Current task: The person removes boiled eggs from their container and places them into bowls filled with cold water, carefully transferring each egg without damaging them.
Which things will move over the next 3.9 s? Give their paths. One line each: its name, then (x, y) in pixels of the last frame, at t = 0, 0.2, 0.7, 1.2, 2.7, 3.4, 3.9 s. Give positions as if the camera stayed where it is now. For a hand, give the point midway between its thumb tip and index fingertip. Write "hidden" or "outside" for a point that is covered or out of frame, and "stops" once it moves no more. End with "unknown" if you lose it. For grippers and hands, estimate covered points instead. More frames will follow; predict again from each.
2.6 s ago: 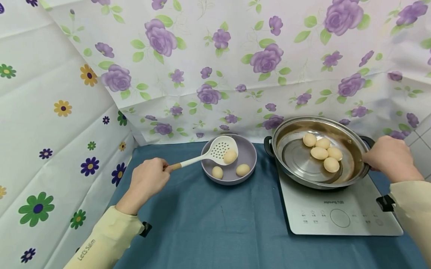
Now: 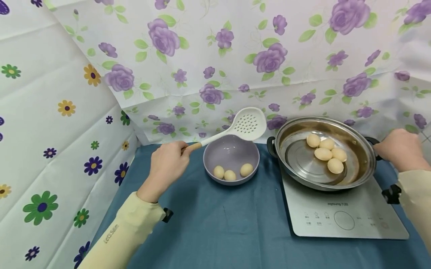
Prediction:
white slotted spoon with wooden handle: (230, 132) (246, 125) (282, 123) (292, 125) (296, 151) (304, 158) (300, 151)
beige egg: (313, 140) (313, 140) (313, 140) (313, 140) (324, 161) (331, 165) (325, 155)
beige egg: (335, 167) (335, 167) (335, 167) (335, 167) (341, 177) (336, 179) (324, 175)
beige egg: (323, 154) (323, 154) (323, 154) (323, 154) (340, 166) (349, 173) (336, 169)
left hand: (191, 150) (206, 144) (240, 139) (251, 140) (266, 163) (264, 170) (256, 164)

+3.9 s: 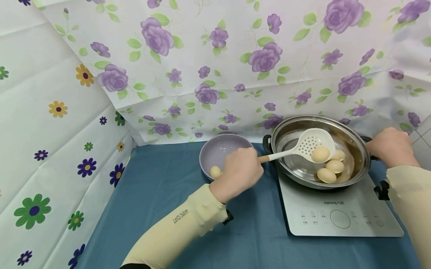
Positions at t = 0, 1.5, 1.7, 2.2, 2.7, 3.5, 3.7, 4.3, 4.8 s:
white slotted spoon with wooden handle: (296, 151) (272, 136) (268, 134) (251, 132) (232, 139) (210, 152) (209, 154) stops
beige egg: (321, 154) (296, 135) (292, 132) (275, 129) (254, 136) (229, 149) (229, 152) (229, 155) (230, 156)
left hand: (251, 164) (231, 154) (228, 152) (212, 151) (195, 158) (176, 169) stops

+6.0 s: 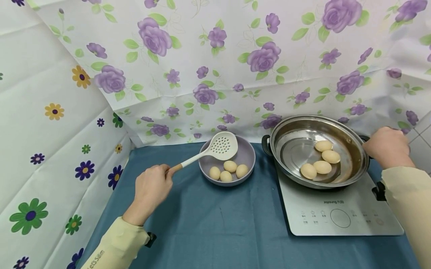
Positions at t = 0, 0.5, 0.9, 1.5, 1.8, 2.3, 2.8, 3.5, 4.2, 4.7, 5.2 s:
white slotted spoon with wooden handle: (207, 152) (211, 147) (233, 141) (263, 137) (275, 137) (280, 145) (286, 154) (296, 163) (302, 164) (298, 162) (279, 146)
beige egg: (308, 171) (308, 171) (308, 171) (308, 171) (308, 171) (308, 171) (312, 176) (321, 180) (327, 173) (322, 167) (302, 148)
beige egg: (323, 167) (323, 167) (323, 167) (323, 167) (323, 167) (323, 167) (329, 173) hidden hidden hidden (332, 169)
left hand: (172, 171) (176, 167) (193, 163) (220, 155) (230, 155) (237, 159) (244, 163) (250, 166) (253, 171) (251, 170) (234, 161)

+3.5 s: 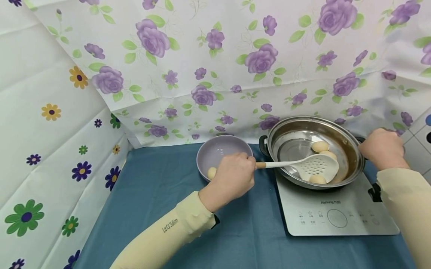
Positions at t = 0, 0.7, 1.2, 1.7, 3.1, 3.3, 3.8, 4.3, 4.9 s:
white slotted spoon with wooden handle: (294, 164) (299, 165) (295, 162) (277, 146) (213, 147) (209, 149) (203, 155) (207, 157) (208, 156)
beige egg: (317, 179) (321, 172) (316, 167) (298, 148) (230, 142) (226, 145) (220, 151) (223, 155) (227, 158)
left hand: (248, 167) (250, 172) (249, 171) (232, 162) (179, 168) (175, 170) (171, 176) (174, 178) (176, 176)

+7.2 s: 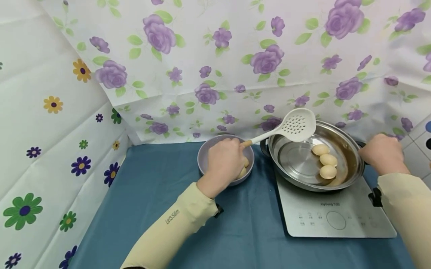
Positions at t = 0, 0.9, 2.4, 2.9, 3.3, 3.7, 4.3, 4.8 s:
white slotted spoon with wooden handle: (277, 131) (292, 135) (309, 165) (309, 170) (305, 165) (299, 154) (281, 144) (266, 139)
beige egg: (321, 150) (321, 150) (333, 180) (329, 173) (326, 169) (319, 157) (299, 145) (284, 139)
beige egg: (328, 173) (328, 173) (303, 175) (298, 172) (295, 162) stops
beige egg: (329, 160) (329, 160) (320, 181) (314, 178) stops
left hand: (237, 150) (257, 149) (270, 173) (268, 174) (263, 170) (255, 163) (240, 159) (226, 154)

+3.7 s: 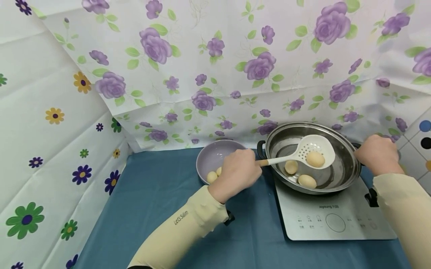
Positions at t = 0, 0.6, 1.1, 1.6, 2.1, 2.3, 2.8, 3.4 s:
white slotted spoon with wooden handle: (294, 157) (275, 147) (261, 143) (239, 140) (216, 146) (207, 150) (200, 157) (202, 157)
beige egg: (315, 159) (295, 147) (280, 142) (259, 137) (234, 141) (225, 145) (217, 153) (219, 155)
left hand: (251, 167) (236, 163) (223, 158) (204, 158) (182, 166) (175, 170) (168, 176) (171, 176)

